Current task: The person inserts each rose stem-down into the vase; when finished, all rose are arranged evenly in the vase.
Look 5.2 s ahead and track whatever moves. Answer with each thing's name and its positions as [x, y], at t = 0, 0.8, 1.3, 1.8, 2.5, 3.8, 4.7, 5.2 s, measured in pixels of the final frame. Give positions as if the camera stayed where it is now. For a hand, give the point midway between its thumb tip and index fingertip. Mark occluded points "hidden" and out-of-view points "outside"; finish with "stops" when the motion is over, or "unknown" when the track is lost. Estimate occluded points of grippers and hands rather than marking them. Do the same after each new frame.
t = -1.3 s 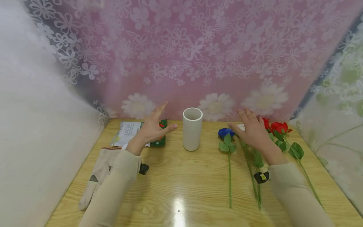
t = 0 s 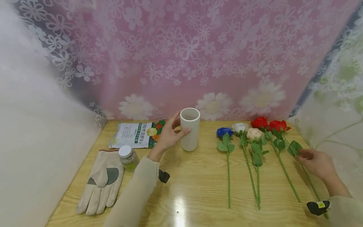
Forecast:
red rose: [292, 150] [295, 138] [297, 129] [276, 107] [261, 81] [211, 82] [197, 91] [204, 94]

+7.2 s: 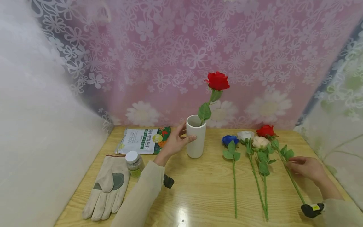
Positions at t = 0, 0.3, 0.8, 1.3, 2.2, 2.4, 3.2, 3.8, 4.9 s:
red rose: [284, 160] [284, 160] [287, 155] [283, 127] [257, 90] [252, 87] [223, 91] [217, 93] [212, 105]
right hand: [291, 161] [289, 162] [292, 156] [282, 129] [251, 95] [243, 93] [217, 103] [213, 105] [209, 116]

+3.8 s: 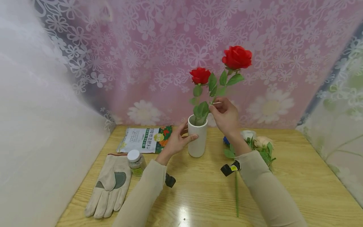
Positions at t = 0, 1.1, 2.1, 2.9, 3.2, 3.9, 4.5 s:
red rose: [218, 92] [213, 104] stops
peach rose: [267, 157] [267, 157] [267, 157] [269, 171] [269, 171] [268, 150] [261, 117]
right hand: [215, 104] [211, 115] [256, 134] [274, 162] [272, 164] [274, 138] [271, 106]

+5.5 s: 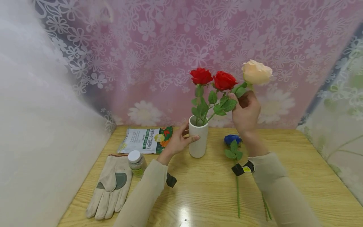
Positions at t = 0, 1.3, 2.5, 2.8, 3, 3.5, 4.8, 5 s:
peach rose: [230, 103] [192, 114] [198, 115] stops
white rose: [267, 208] [267, 208] [267, 208] [267, 208] [267, 208] [267, 208] [261, 141] [264, 128]
right hand: [236, 94] [196, 113] [250, 135] [258, 143] [260, 150] [261, 159] [264, 136] [267, 127]

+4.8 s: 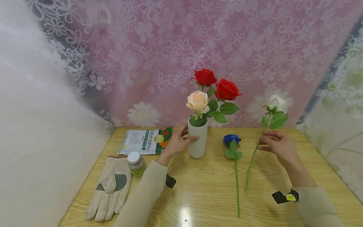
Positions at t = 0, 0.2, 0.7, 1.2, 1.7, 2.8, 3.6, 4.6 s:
white rose: [260, 140] [262, 128] [271, 109] [274, 97] [257, 91] [222, 105] [217, 106] [217, 106]
right hand: [263, 135] [266, 127] [270, 111] [267, 99] [247, 97] [215, 112] [211, 117] [233, 129]

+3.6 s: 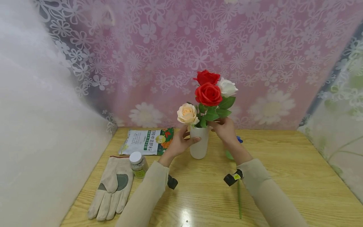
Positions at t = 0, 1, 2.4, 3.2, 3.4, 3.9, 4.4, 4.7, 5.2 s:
blue rose: [238, 183] [238, 183] [238, 170] [239, 169] [238, 164] [245, 138] [253, 116] [260, 104] [256, 97]
right hand: [213, 118] [235, 130] [241, 161] [241, 160] [241, 153] [249, 129] [257, 112] [262, 102] [258, 93]

